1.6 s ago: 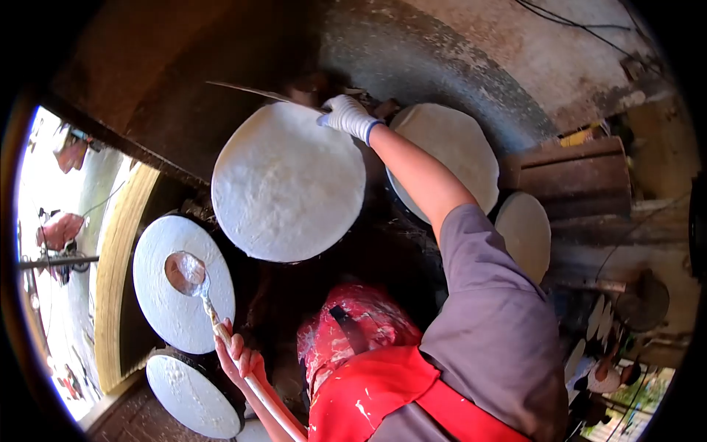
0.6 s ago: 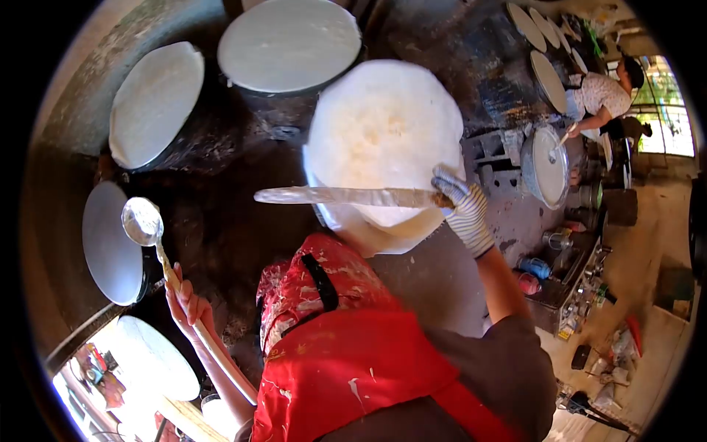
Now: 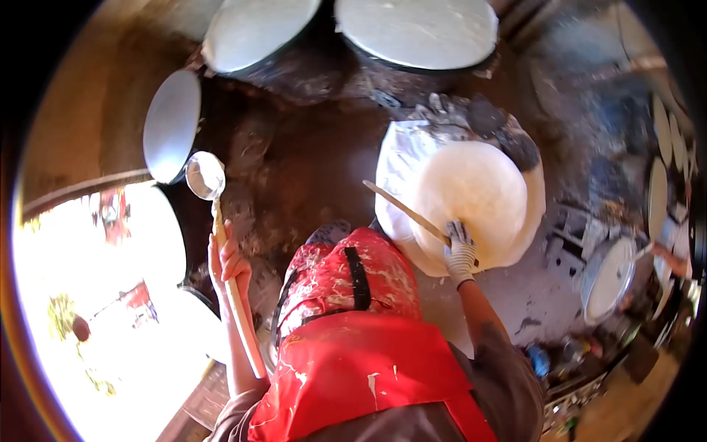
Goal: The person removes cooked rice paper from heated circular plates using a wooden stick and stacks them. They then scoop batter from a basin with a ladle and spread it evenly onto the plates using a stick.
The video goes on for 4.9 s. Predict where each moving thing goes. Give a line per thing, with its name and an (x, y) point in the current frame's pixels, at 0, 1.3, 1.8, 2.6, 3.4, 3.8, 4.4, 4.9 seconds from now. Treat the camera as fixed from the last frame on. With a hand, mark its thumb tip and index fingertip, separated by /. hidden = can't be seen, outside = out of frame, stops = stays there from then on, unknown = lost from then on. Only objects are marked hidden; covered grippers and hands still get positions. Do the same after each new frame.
long-handled metal ladle: (224, 252) (249, 247) (246, 243) (245, 308) (286, 341) (243, 400) (268, 412) (293, 393)
flat wooden spreading stick: (411, 213) (249, 249) (246, 245) (236, 309) (250, 338) (211, 356) (206, 372) (214, 368)
round cooked rice paper sheet: (470, 201) (430, 172) stops
left hand: (213, 237)/(233, 221) (247, 247)/(255, 244) (244, 243)/(251, 239) (241, 314)/(247, 303) (275, 341)/(278, 336) (235, 400)/(227, 387) (258, 411)/(254, 400) (283, 395)/(282, 387)
right hand: (451, 248)/(454, 229) (243, 142)/(246, 141) (246, 143)/(247, 139) (245, 301)/(250, 301) (254, 327)/(250, 323) (220, 328)/(209, 335) (215, 345)/(206, 349) (225, 341)/(217, 344)

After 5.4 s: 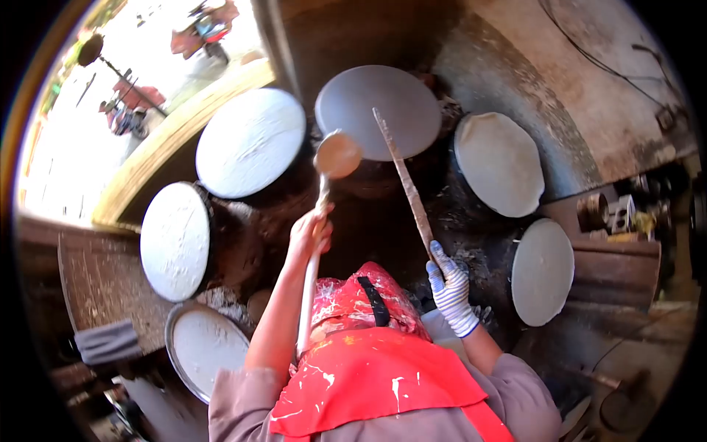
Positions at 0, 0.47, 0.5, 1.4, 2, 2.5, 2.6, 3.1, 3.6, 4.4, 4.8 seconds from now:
long-handled metal ladle: (318, 227) (413, 148) (412, 148) (366, 91) (338, 97) (331, 105) (332, 105) (330, 115) (321, 128) (309, 149) (308, 158)
flat wooden spreading stick: (408, 186) (445, 156) (443, 156) (403, 111) (390, 89) (383, 93) (400, 98) (405, 106) (420, 85) (392, 116) (380, 103)
left hand: (321, 215)/(331, 210) (427, 133)/(427, 136) (426, 133)/(426, 135) (380, 82)/(384, 74) (349, 85)/(351, 78) (345, 93)/(344, 90) (343, 94)/(343, 93) (337, 97)/(339, 102) (326, 106)/(328, 111) (308, 128)/(311, 133) (307, 136)/(308, 140)
right hand: (428, 266)/(432, 245) (446, 217)/(451, 199) (442, 212)/(448, 195) (388, 126)/(396, 124) (383, 122)/(390, 118) (381, 125)/(386, 120) (402, 128)/(407, 124) (416, 130)/(415, 126) (428, 119)/(426, 113) (435, 126)/(428, 122) (418, 112)/(410, 110)

